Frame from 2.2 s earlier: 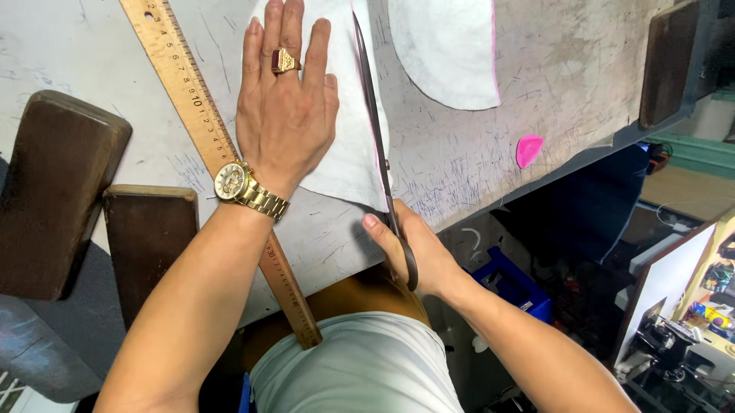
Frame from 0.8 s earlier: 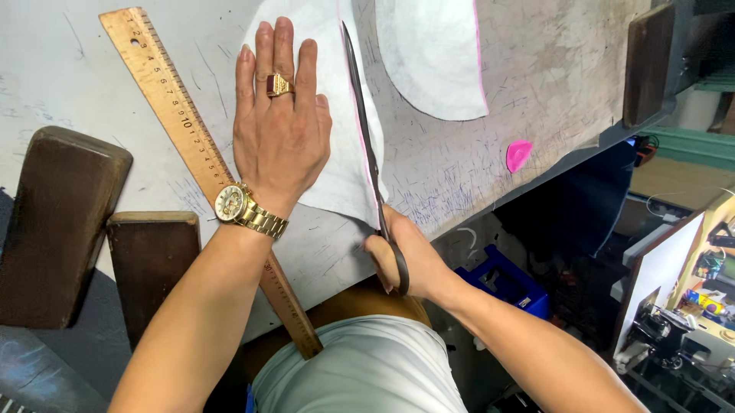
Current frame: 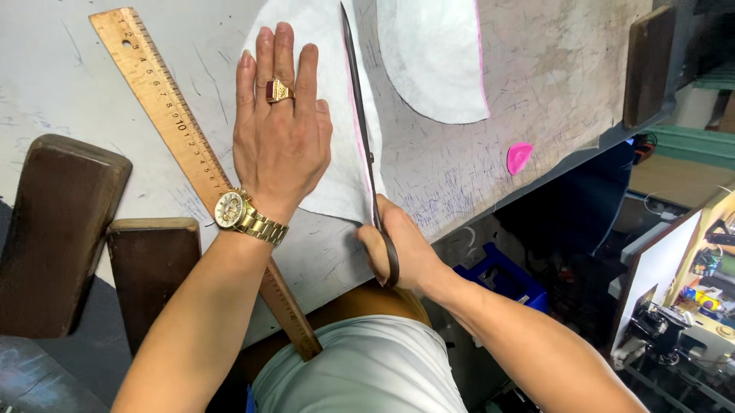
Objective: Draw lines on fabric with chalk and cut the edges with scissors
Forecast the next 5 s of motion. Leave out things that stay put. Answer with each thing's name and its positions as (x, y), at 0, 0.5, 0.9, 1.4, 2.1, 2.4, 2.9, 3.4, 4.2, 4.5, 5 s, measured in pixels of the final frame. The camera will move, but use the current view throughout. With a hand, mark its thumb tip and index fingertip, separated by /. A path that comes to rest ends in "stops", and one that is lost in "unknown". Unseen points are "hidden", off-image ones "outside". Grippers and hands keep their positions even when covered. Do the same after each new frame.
large dark tailor's scissors: (369, 158) (363, 133) (361, 130) (496, 151) (583, 38) (598, 40) stops
white semicircular fabric pad: (336, 115) (331, 106) (332, 107) (324, 100) (317, 115) (317, 115) (317, 115) (317, 115) (317, 115) (301, 101) (336, 155)
white semicircular fabric pad: (434, 50) (434, 50) (434, 50) (434, 50) (434, 50) (434, 50) (415, 15) (469, 51) (470, 67) (537, 6) (445, 59)
thin white fabric strip: hidden hidden hidden (390, 94) (376, 364) hidden hidden hidden hidden hidden hidden
left hand: (315, 100)/(310, 43) (313, 100)/(309, 45) (312, 100)/(308, 46) (307, 98)/(301, 51) (371, 359)/(365, 362) (498, 101)/(470, 84) (480, 66)/(478, 52) (512, 84)/(504, 82) (471, 129)/(465, 121) (355, 138)/(333, 132) (302, 196)/(282, 184)
right hand: (367, 233)/(368, 230) (339, 183)/(352, 202) (338, 177)/(350, 203) (482, 205)/(470, 213) (595, 108)/(601, 79) (548, 50)/(540, 14) (476, 40)/(460, 12) (517, 82)/(508, 50) (535, 45)/(533, 28) (604, 4)/outside (510, 95)/(521, 58)

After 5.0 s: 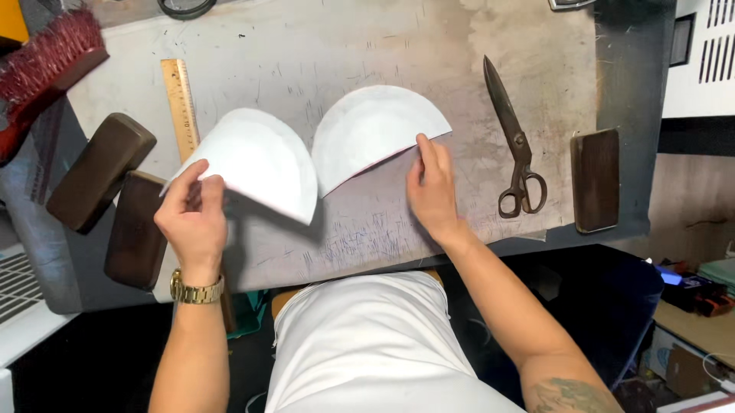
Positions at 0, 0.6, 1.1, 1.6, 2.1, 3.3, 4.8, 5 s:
large dark tailor's scissors: (519, 141) (519, 141) (519, 141) (519, 141) (519, 141) (519, 141) (356, 278) (355, 257)
white semicircular fabric pad: (255, 163) (201, 175) (335, 132) (352, 134) (349, 134) (355, 127) stops
white semicircular fabric pad: (373, 128) (424, 95) (382, 187) hidden hidden hidden hidden hidden
left hand: (214, 176)/(205, 165) (167, 190)/(161, 179) (308, 141)/(290, 129) (327, 142)/(324, 146) (323, 135)/(319, 144) (360, 158)/(350, 123) (352, 154)/(355, 123) (354, 152)/(357, 121)
right hand: (416, 163)/(418, 136) (400, 135)/(394, 139) (357, 180)/(365, 158) (378, 173)/(394, 161) (377, 171)/(392, 164) (379, 165)/(398, 163) (339, 325)/(326, 320) (331, 286)/(324, 286)

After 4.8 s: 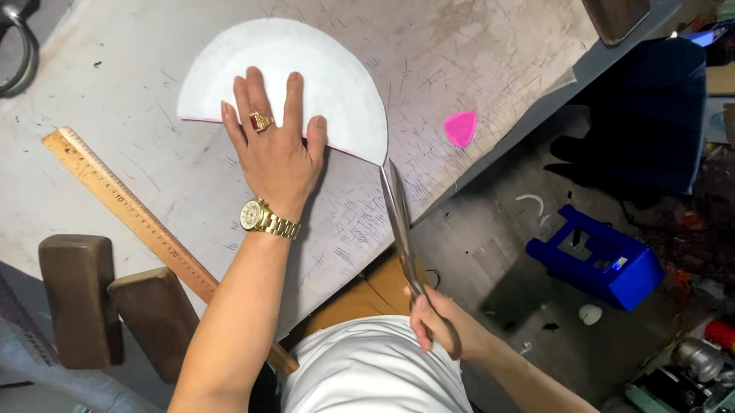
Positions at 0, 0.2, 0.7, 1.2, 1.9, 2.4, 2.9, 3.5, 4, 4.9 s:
large dark tailor's scissors: (403, 241) (389, 221) (386, 212) (392, 191) (404, 161) (415, 146) (420, 123) (408, 81) (396, 50) outside
white semicircular fabric pad: (293, 78) (295, 76) (297, 76) (293, 73) (283, 74) (278, 71) (276, 76) (277, 78) (275, 78) (271, 85)
right hand: (415, 297)/(398, 296) (384, 265)/(376, 267) (375, 248)/(372, 260) (387, 233)/(389, 246) (405, 204)/(417, 218) (424, 190)/(438, 199) (437, 165)/(458, 170) (437, 120)/(460, 115) (434, 83)/(458, 71) (419, 0)/outside

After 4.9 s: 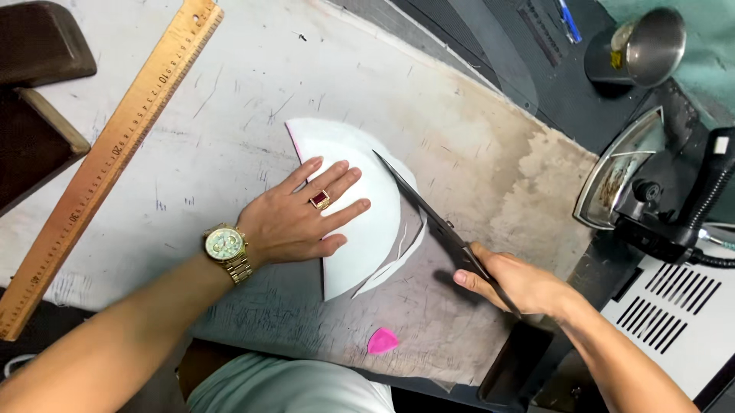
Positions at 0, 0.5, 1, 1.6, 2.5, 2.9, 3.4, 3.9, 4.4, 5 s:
large dark tailor's scissors: (443, 227) (444, 203) (446, 175) (426, 151) (515, 267) stops
white semicircular fabric pad: (350, 195) (349, 195) (352, 196) (356, 197) (373, 233) (357, 206) (468, 312) (360, 230) (321, 245) (311, 248)
white semicircular fabric pad: hidden hidden hidden hidden hidden hidden (324, 219) (287, 156) (302, 158) (321, 163)
curved white fabric strip: (408, 250) (408, 250) (408, 250) (408, 250) (387, 278) hidden hidden hidden hidden hidden
short curved white fabric scrap: hidden hidden hidden hidden (421, 297) (421, 297) (404, 317) (399, 289) (501, 346) (501, 346)
left hand: (344, 235)/(367, 202) (346, 230)/(366, 200) (348, 231)/(368, 201) (350, 233)/(372, 201) (305, 218)/(306, 230) (231, 303)/(234, 279) (305, 211)/(314, 177) (305, 247)/(300, 212) (270, 160)/(270, 123) (273, 176)/(291, 140)
right hand: (455, 274)/(476, 276) (465, 242)/(488, 244) (470, 213)/(495, 206) (450, 195)/(476, 169) (495, 327)/(519, 298) (325, 240)/(362, 216) (472, 338)/(451, 347) (390, 300)/(395, 297) (300, 275)/(321, 253) (293, 282)/(320, 265)

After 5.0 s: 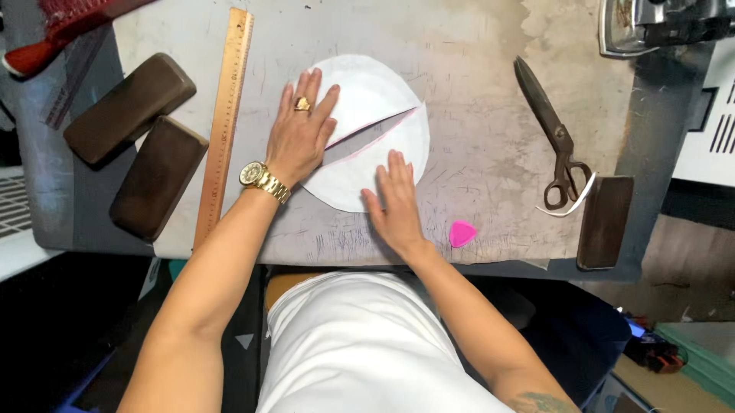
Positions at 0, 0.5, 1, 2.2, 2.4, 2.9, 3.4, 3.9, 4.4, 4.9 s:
white semicircular fabric pad: (373, 166) (374, 169) (371, 163) (356, 167) stops
white semicircular fabric pad: (356, 94) (339, 94) stops
wooden ruler: (220, 138) (220, 138) (220, 138) (236, 130) (241, 130) (271, 135) (289, 160) (287, 159) (285, 160) (281, 148)
pink triangular tailor's chalk: (462, 234) (462, 239) (412, 200) (407, 203) (408, 202) (409, 205) (413, 204) (421, 178) (372, 138) (363, 135)
left hand: (327, 118)/(329, 84) (254, 199)/(240, 183) (339, 208)/(336, 179) (221, 183)/(206, 171) (222, 176)/(210, 161) (242, 174)/(235, 156) (260, 180)/(260, 163) (261, 176)/(262, 160) (261, 176)/(263, 160) (256, 172)/(258, 154)
right hand: (369, 192)/(382, 165) (452, 243)/(467, 230) (405, 203)/(409, 201) (400, 199)/(398, 195) (400, 198)/(399, 196) (399, 201)/(400, 200) (405, 200)/(404, 196) (412, 175)/(405, 184) (368, 141)/(368, 142) (362, 135)/(365, 136)

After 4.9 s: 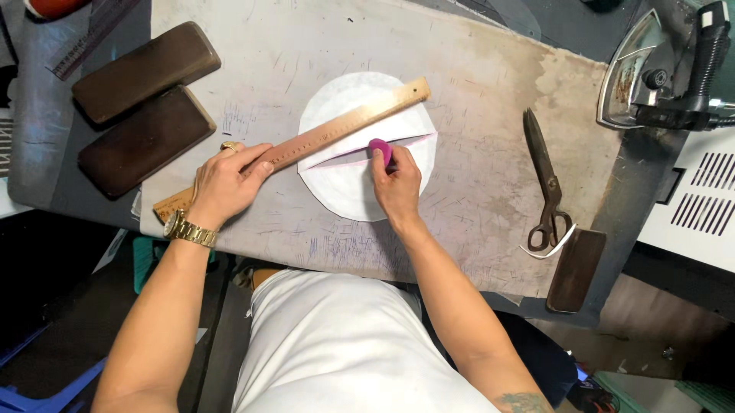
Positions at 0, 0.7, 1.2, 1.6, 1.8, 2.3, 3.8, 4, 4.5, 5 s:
large dark tailor's scissors: (550, 185) (550, 185) (550, 185) (550, 185) (550, 185) (550, 185) (550, 185) (550, 185) (541, 190) (490, 228)
white semicircular fabric pad: (358, 187) (358, 187) (358, 187) (358, 187) (358, 187) (358, 187) (450, 185) (473, 206) hidden hidden
white semicircular fabric pad: (354, 101) (354, 101) (354, 101) (354, 101) (354, 101) (354, 101) (380, 131) (411, 180) (406, 201) (445, 234)
wooden ruler: (296, 148) (336, 125) (343, 134) (342, 137) (343, 139) (345, 142) (241, 81) (241, 81) (241, 81) hidden
pink triangular tailor's chalk: (379, 151) (406, 145) (406, 147) (372, 131) (357, 116) (374, 196) hidden hidden hidden hidden
short curved white fabric scrap: (554, 251) (554, 251) (554, 251) (554, 251) (554, 251) (554, 251) (554, 251) (554, 251) (533, 257) (511, 263)
left hand: (268, 167)/(273, 150) (345, 170)/(339, 164) (355, 181)/(347, 173) (354, 183)/(347, 174) (354, 183)/(347, 176) (355, 181)/(349, 175) (378, 135)/(372, 113) (411, 174)/(415, 172) (409, 194)/(402, 190) (448, 241)/(446, 221)
right hand: (378, 151)/(380, 153) (401, 148)/(400, 150) (404, 148)/(402, 148) (369, 134)/(370, 131) (359, 118)/(361, 119) (373, 193)/(373, 200) (412, 187)/(419, 183) (443, 215)/(453, 207) (520, 239)/(531, 220) (464, 279)/(476, 259)

